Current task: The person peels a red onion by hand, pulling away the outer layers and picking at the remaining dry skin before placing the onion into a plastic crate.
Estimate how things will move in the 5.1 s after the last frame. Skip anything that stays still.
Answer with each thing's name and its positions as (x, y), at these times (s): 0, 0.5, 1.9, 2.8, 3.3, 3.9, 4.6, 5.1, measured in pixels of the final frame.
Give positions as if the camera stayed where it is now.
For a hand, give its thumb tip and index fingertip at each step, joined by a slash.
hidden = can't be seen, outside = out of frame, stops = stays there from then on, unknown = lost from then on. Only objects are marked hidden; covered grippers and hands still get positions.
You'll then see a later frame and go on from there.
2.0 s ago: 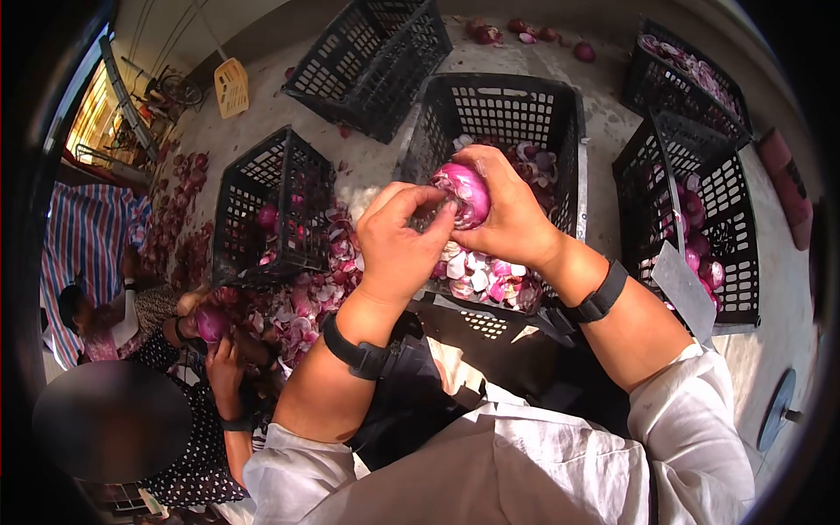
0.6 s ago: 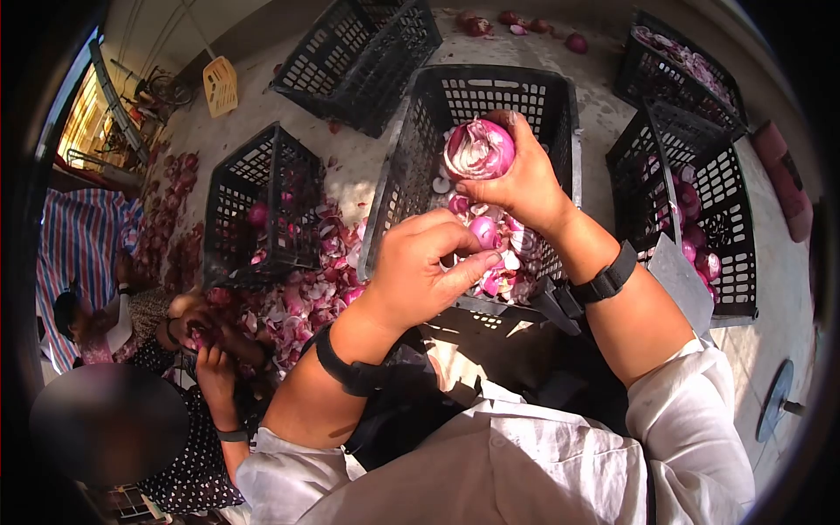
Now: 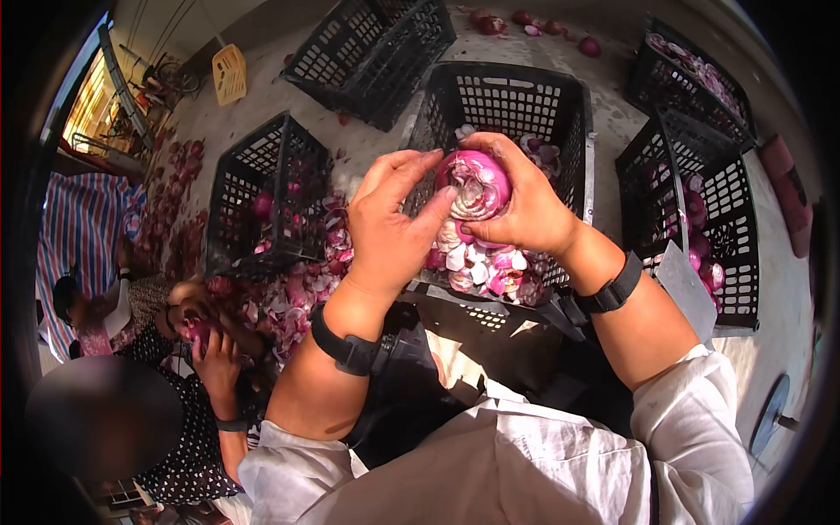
left hand: (445, 192)/(436, 158) (445, 196)/(438, 178) (443, 199)/(439, 177) (463, 209)/(452, 204) (456, 211)/(445, 208) (447, 199)/(444, 185) (441, 188)/(435, 177) (433, 200)/(431, 190)
right hand: (468, 224)/(465, 144) (476, 224)/(457, 155) (479, 222)/(464, 148) (467, 224)/(471, 143) (463, 221)/(473, 139) (471, 217)/(477, 133) (470, 222)/(462, 146) (478, 226)/(450, 159)

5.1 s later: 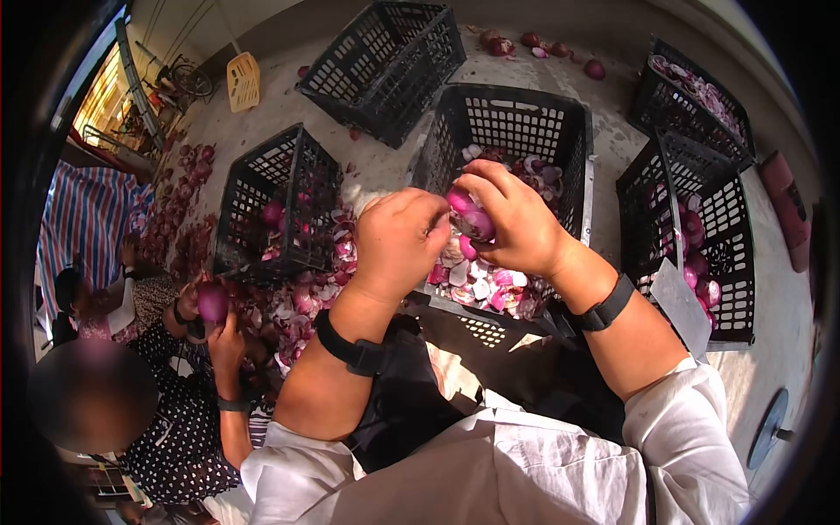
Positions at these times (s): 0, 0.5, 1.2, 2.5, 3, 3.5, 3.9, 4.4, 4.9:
red onion: (471, 214) (469, 229) (468, 231) (477, 194) (442, 209) (442, 217) (446, 217) (444, 219) (452, 221)
left hand: (442, 216)/(441, 207) (442, 224)/(438, 216) (433, 256)/(431, 247) (426, 182)/(464, 184) (385, 186)/(428, 174) (396, 189)/(423, 182) (407, 189)/(429, 183) (408, 190)/(430, 186) (426, 191)/(435, 186)
right hand: (481, 241)/(459, 179) (472, 255)/(461, 190) (470, 270)/(454, 205) (473, 225)/(481, 154) (459, 219)/(461, 171) (471, 222)/(466, 188) (471, 219)/(468, 187) (476, 223)/(468, 193) (483, 226)/(474, 200)

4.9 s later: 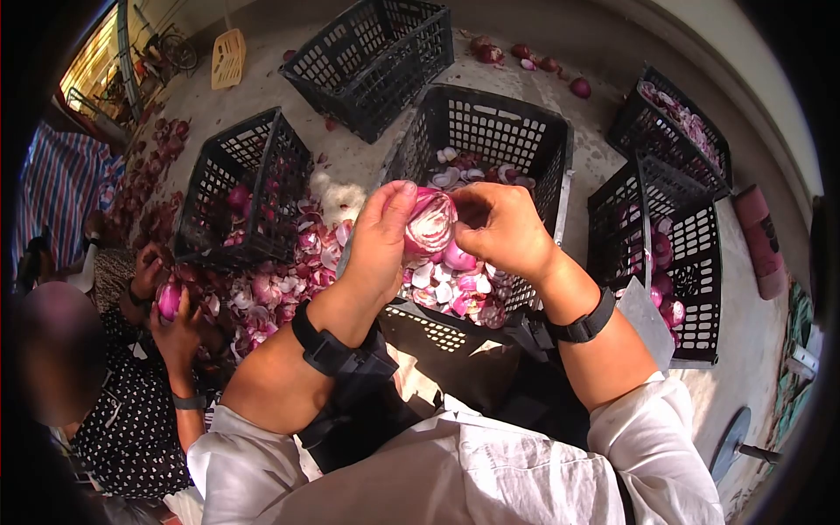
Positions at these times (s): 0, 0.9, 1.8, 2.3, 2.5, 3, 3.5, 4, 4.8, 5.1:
red onion: (428, 220) (424, 216) (428, 211) (429, 217) (426, 213) (424, 208) (427, 211) (432, 224) (438, 215) (444, 210)
left hand: (405, 187)/(413, 183) (394, 178)/(408, 182) (444, 223)/(419, 183) (440, 225)/(423, 184) (434, 217)/(415, 184) (435, 215)/(417, 178) (443, 222)/(419, 176) (435, 229)/(427, 189) (422, 195)/(429, 176) (433, 212)/(431, 175)
right hand: (460, 228)/(453, 200) (453, 220)/(450, 200) (471, 205)/(476, 196) (493, 178)/(495, 172) (497, 175)/(499, 168) (458, 205)/(461, 194) (468, 210)/(466, 199) (479, 200)/(476, 187) (443, 266)/(437, 172) (443, 256)/(448, 169)

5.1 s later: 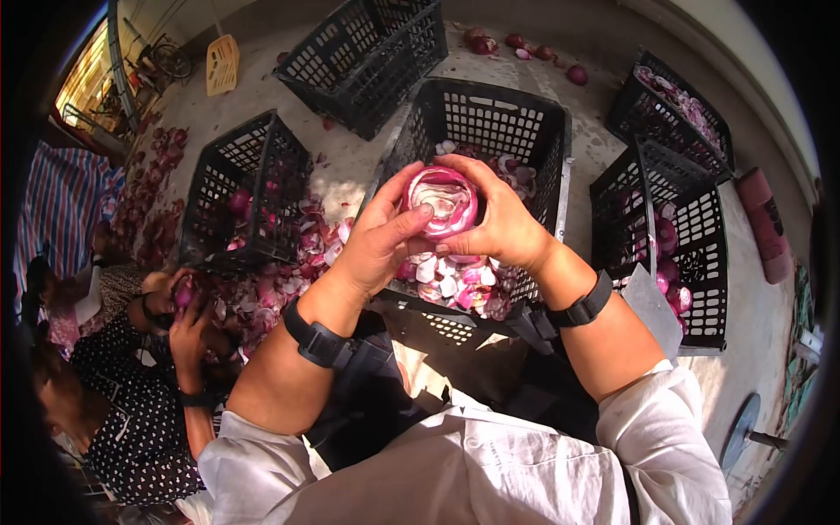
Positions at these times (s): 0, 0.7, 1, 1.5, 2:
red onion: (440, 203) (447, 205) (446, 211) (458, 198) (459, 196)
left hand: (428, 206)/(426, 168) (432, 234)/(429, 173) (432, 235)/(434, 178) (419, 214)/(417, 183) (436, 223)/(428, 192)

